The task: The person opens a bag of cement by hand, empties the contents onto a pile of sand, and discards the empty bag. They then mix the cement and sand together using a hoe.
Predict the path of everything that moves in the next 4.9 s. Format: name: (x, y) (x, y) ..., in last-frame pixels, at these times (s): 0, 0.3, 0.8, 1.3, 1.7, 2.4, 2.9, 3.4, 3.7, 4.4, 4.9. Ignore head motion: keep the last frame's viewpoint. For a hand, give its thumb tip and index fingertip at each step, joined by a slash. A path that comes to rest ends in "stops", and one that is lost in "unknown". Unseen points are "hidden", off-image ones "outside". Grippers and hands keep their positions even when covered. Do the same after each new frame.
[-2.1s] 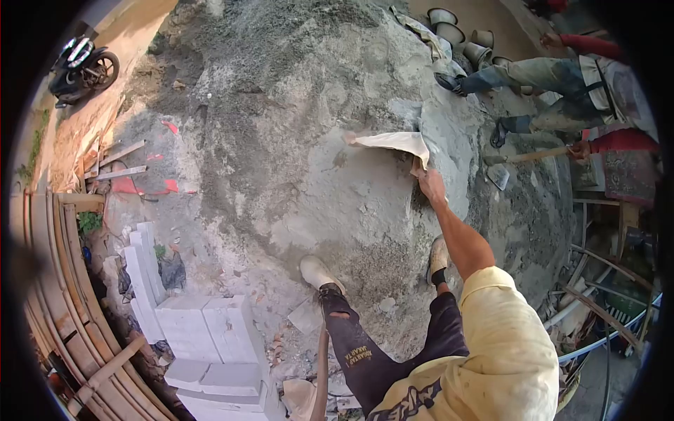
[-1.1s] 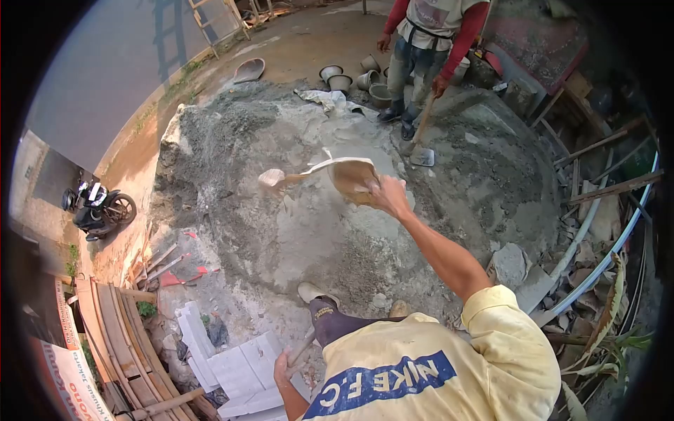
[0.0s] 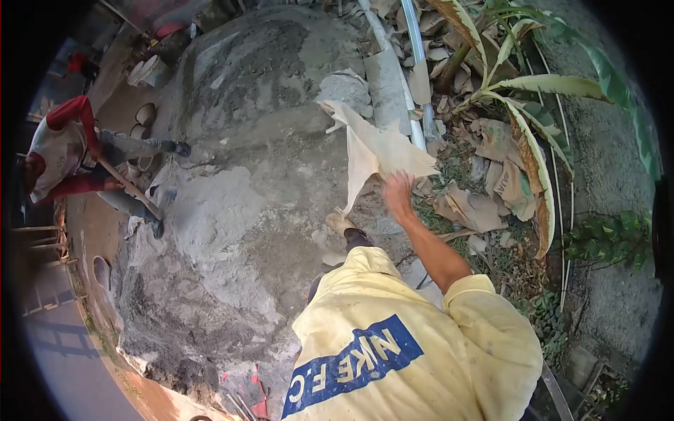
empty paper cement bag: (374, 153) (435, 154) (456, 193) (442, 189) stops
hoe with wooden handle: hidden hidden hidden hidden (321, 293) (326, 267) (333, 278) (331, 288) (326, 290) (220, 184) (234, 201)
left hand: (307, 347)/(309, 348) (312, 353)/(309, 353) (326, 343)/(323, 340) (323, 328)/(321, 331) (330, 306)/(331, 308) (339, 277)/(341, 280) (346, 276)/(351, 280) (330, 291)/(333, 288) (336, 296)/(341, 295) (261, 173)/(258, 193) (242, 232)/(240, 231)
right hand: (384, 186)/(386, 182) (448, 175)/(452, 178) (439, 204)/(454, 204) (366, 172)/(370, 169) (386, 120)/(391, 120) (399, 148)/(398, 147) (377, 108)/(379, 110) (337, 133)/(339, 134) (321, 139)/(324, 139) (231, 185)/(249, 185) (233, 194)/(235, 193)

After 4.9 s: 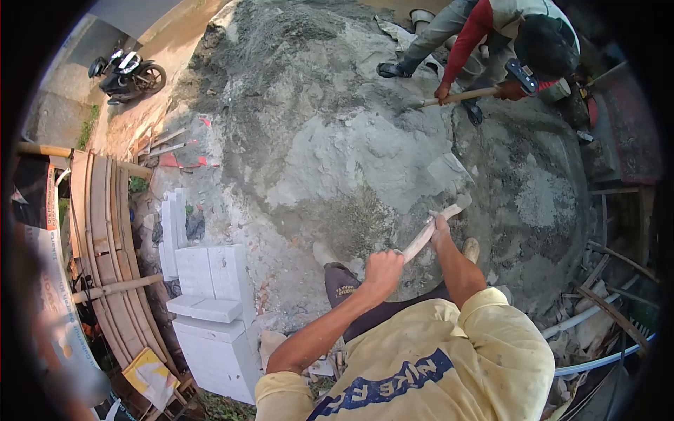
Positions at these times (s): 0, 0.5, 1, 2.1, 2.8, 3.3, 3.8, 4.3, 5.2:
hoe with wooden handle: (425, 234) (347, 195) (320, 221) (362, 214) (307, 230) (320, 281) (339, 365) (349, 392) (327, 226)
left hand: (394, 269)/(395, 265) (309, 211)/(311, 210) (246, 262)/(252, 255) (325, 221)/(329, 217) (232, 248)/(234, 242) (233, 295)/(232, 291) (288, 360)/(291, 358) (339, 406)/(341, 397) (325, 221)/(323, 219)
right hand: (428, 212)/(428, 214) (352, 188)/(352, 190) (299, 225)/(299, 226) (359, 210)/(358, 211) (298, 223)/(297, 224) (325, 268)/(323, 273) (370, 349)/(368, 353) (364, 387)/(361, 384) (346, 226)/(342, 227)

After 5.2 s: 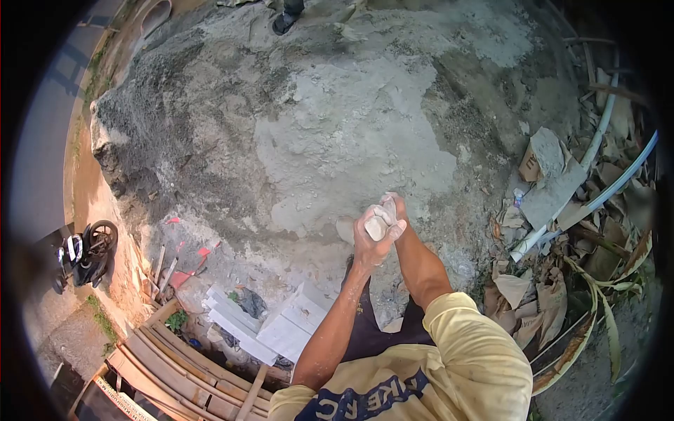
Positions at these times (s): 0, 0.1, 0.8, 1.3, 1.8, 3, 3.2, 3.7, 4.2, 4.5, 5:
hoe with wooden handle: (383, 214) (386, 210) (556, 89) (557, 92) (552, 193) (396, 274) (343, 271) (387, 162) (461, 107) (533, 56) (445, 148)
left hand: (393, 220)/(388, 219) (407, 210)/(401, 213) unknown
right hand: (390, 193)/(387, 196) (394, 191)/(387, 192) (513, 116)/(503, 118) (533, 108)/(526, 106) (513, 162)/(515, 165) (483, 195)/(473, 193) (426, 209)/(417, 207) (434, 105)/(428, 104) (529, 56)/(520, 52) (606, 65)/(599, 55) (534, 123)/(528, 118)

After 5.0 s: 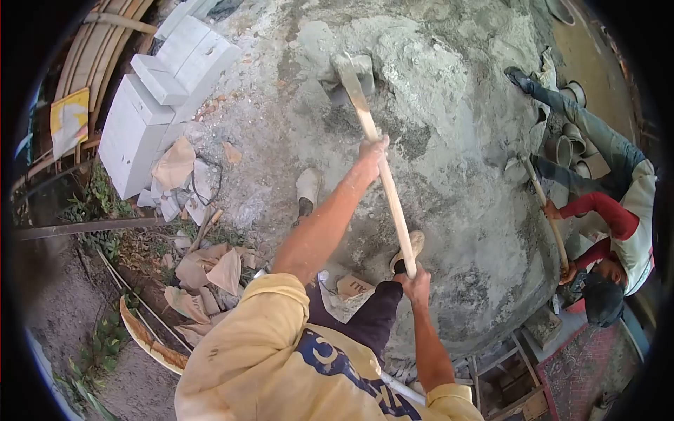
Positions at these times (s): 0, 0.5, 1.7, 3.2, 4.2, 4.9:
hoe with wooden handle: (380, 160) (357, 126) (406, 221) (489, 309) (322, 106) (466, 273)
left hand: (389, 139)/(384, 141) (303, 134)/(309, 144) (409, 189)/(405, 195) (487, 270)/(485, 275) (231, 168)/(249, 171) (464, 238)/(460, 249)
right hand: (408, 275)/(413, 269) (400, 202)/(405, 195) (431, 330)/(435, 325) (493, 396)/(499, 391) (351, 154)/(359, 153) (484, 384)/(494, 375)

